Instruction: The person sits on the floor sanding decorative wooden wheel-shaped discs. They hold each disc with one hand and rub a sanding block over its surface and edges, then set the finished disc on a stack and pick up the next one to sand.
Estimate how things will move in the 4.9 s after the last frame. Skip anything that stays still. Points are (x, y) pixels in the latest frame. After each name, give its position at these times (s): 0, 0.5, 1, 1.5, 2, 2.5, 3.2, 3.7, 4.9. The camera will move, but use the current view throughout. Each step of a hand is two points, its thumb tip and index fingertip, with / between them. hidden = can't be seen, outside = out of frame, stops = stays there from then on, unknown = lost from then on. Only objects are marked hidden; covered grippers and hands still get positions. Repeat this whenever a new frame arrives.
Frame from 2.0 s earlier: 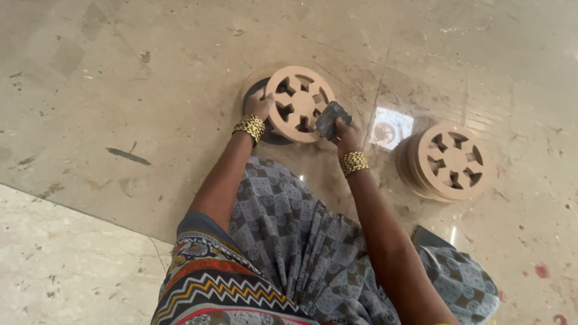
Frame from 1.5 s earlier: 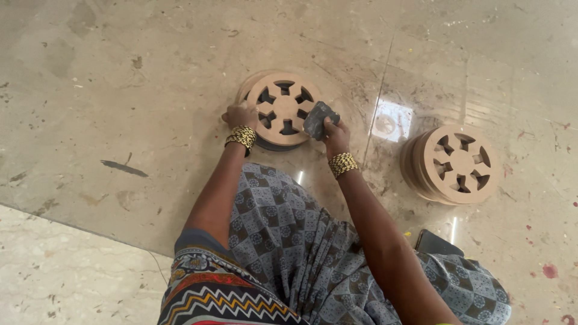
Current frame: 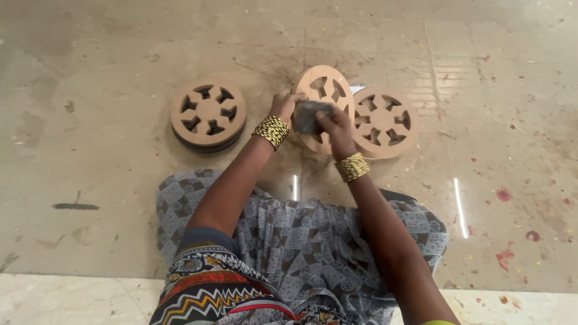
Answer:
wooden wheel disc with cutouts: (323, 108) (309, 138) (306, 141) (312, 146) (303, 149) (301, 141) (289, 149) (295, 144) (285, 152)
dark gray sanding block: (312, 117) (313, 122) (314, 118) (310, 120) (337, 125) (313, 114) (306, 121) (321, 118) (306, 124)
left hand: (306, 91)/(309, 89) (307, 101)/(307, 119) (303, 112)/(300, 115) (317, 135)/(313, 127) (309, 142)/(298, 127) (314, 136)/(302, 125) (303, 137)/(292, 128) (308, 133)/(299, 122) (293, 146)/(286, 134)
right hand: (320, 111)/(316, 106) (313, 125)/(317, 106) (313, 127)/(315, 106) (316, 127)/(309, 117) (338, 126)/(332, 110) (324, 123)/(310, 102) (307, 128)/(302, 110) (322, 122)/(311, 111) (318, 137)/(304, 114)

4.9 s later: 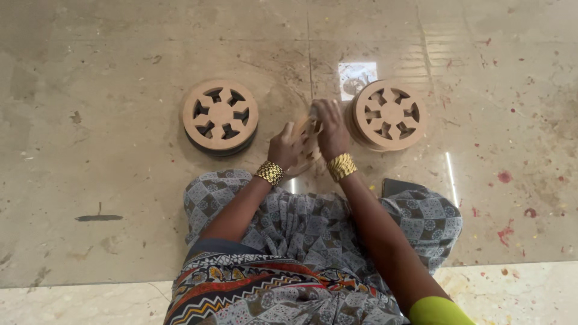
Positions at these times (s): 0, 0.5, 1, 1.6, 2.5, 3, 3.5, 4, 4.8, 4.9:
dark gray sanding block: (317, 112) (327, 109) (321, 125) (315, 143) (319, 115) (318, 111) (328, 135) (303, 115) (306, 117) (312, 121)
left hand: (304, 134)/(297, 123) (315, 126)/(307, 112) (301, 112)/(303, 105) (303, 111)/(300, 108) (310, 134)/(310, 124) (306, 130)/(295, 118) (300, 141)/(291, 135) (309, 128)/(305, 120) (302, 128)/(291, 111) (301, 128)/(290, 117)
right hand: (329, 124)/(315, 102) (330, 111)/(321, 97) (305, 142)/(309, 112) (312, 144)/(318, 128) (311, 120)/(308, 112) (318, 120)/(307, 104) (318, 126)/(319, 122) (298, 129)/(292, 112) (307, 129)/(307, 104) (308, 124)/(312, 101)

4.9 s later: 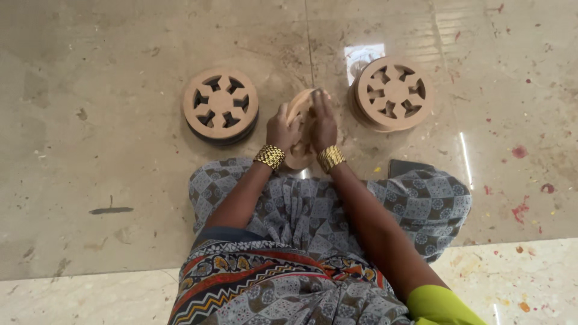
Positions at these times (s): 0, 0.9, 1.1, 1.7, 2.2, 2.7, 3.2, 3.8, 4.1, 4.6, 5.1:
wooden wheel disc with cutouts: (305, 129) (310, 129) (311, 132) (305, 129) (303, 121) (303, 118) (315, 109) (296, 115) (300, 109) stops
dark gray sanding block: (315, 102) (311, 96) (334, 112) (322, 92) (299, 116) (294, 133) (332, 102) (322, 97) (307, 100) (311, 104) (300, 111)
left hand: (304, 111)/(293, 100) (308, 118)/(301, 102) (309, 122)/(298, 110) (311, 114)/(302, 104) (291, 95)/(292, 99) (283, 82)/(281, 84) (317, 118)/(305, 94) (292, 87)/(288, 91) (294, 80)/(292, 85) (299, 78)/(294, 80) (283, 70)/(293, 75)
right hand: (311, 106)/(314, 81) (306, 106)/(300, 91) (329, 103)/(330, 92) (321, 98)/(319, 78) (296, 133)/(300, 103) (294, 146)/(295, 121) (331, 107)/(321, 93) (326, 94)/(334, 75) (300, 105)/(306, 94) (300, 110)/(299, 102) (302, 114)/(299, 95)

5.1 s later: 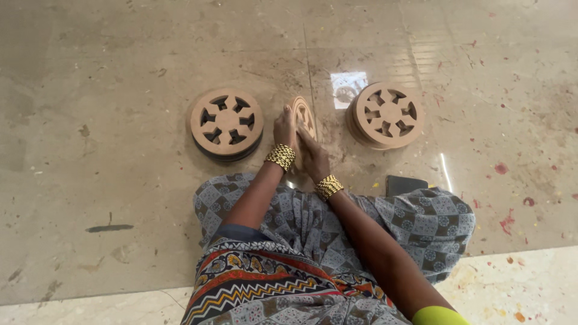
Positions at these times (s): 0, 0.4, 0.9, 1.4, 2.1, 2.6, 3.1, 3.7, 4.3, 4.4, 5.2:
wooden wheel disc with cutouts: (303, 134) (307, 135) (305, 142) (305, 131) (306, 145) (302, 145) (307, 151) (311, 148) (315, 155) (318, 151) (315, 145)
dark gray sanding block: (303, 134) (304, 112) (322, 110) (323, 109) (308, 119) (293, 151) (300, 123) (329, 118) (339, 138) (345, 132) (338, 141)
left hand: (288, 96)/(296, 101) (294, 100)/(301, 110) (315, 130)/(302, 121) (307, 137)/(297, 131) (296, 117)/(294, 112) (277, 112)/(282, 112) (297, 128)/(300, 126) (312, 135)/(300, 121) (312, 148)/(301, 138) (313, 152)/(300, 147) (310, 144)/(300, 139)
right hand: (304, 136)/(302, 119) (300, 124)/(302, 101) (321, 109)/(311, 98) (327, 112)/(313, 97) (310, 124)/(304, 104) (292, 158)/(295, 141) (306, 128)/(299, 116) (329, 124)/(320, 110) (334, 130)/(335, 123) (341, 123)/(339, 112) (337, 139)/(331, 129)

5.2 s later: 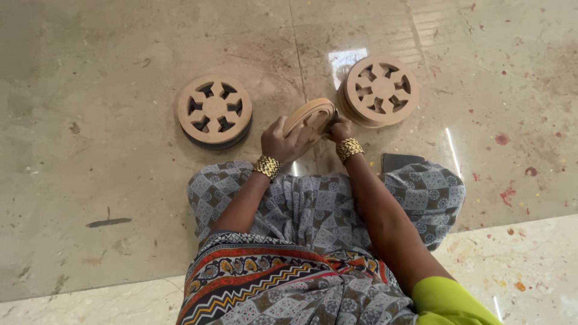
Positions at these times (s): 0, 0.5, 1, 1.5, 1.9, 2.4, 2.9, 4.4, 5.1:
wooden wheel disc with cutouts: (307, 125) (306, 128) (309, 127) (297, 130) (302, 121) (298, 122) (301, 122) (294, 80) (294, 119)
dark gray sanding block: (333, 119) (293, 106) (339, 111) (308, 94) (299, 101) (302, 135) (305, 98) (348, 37) (299, 118)
left hand: (302, 123)/(292, 119) (302, 116)/(299, 112) (305, 125)/(292, 119) (305, 113)/(293, 105) (291, 98)/(294, 102) (278, 95)/(284, 102) (289, 96)/(292, 101) (298, 63)/(273, 63) (278, 89)/(276, 95)
right hand: (331, 117)/(325, 106) (297, 113)/(290, 91) (334, 112)/(332, 92) (325, 104)/(313, 80) (299, 119)/(301, 93) (290, 148)/(299, 126) (296, 109)/(302, 81) (351, 32)/(349, 31) (289, 126)/(291, 107)

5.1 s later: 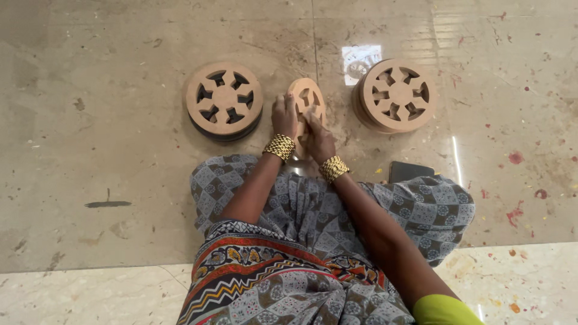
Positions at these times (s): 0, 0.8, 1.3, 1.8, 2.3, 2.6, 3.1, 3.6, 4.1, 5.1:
wooden wheel disc with cutouts: (305, 116) (310, 113) (314, 127) (325, 117) (307, 130) (319, 126) (316, 127) (330, 122) (319, 132) (297, 100)
dark gray sanding block: (310, 116) (308, 113) (321, 94) (355, 96) (320, 95) (348, 115) (321, 100) (362, 97) (331, 98) (345, 92)
left hand: (292, 84)/(288, 89) (300, 82)/(301, 84) (322, 105)/(318, 95) (326, 120)/(312, 110) (315, 113)/(305, 104) (316, 120)/(303, 109) (321, 115)/(311, 103) (322, 123)/(312, 113) (326, 119)/(315, 108) (258, 93)/(264, 94)
right hand: (299, 123)/(303, 103) (304, 125)/(309, 102) (327, 94)/(320, 76) (345, 95)/(344, 77) (329, 106)/(322, 82) (343, 109)/(338, 105) (325, 105)/(317, 86) (358, 91)/(351, 82) (341, 102)/(336, 86) (337, 88)/(331, 86)

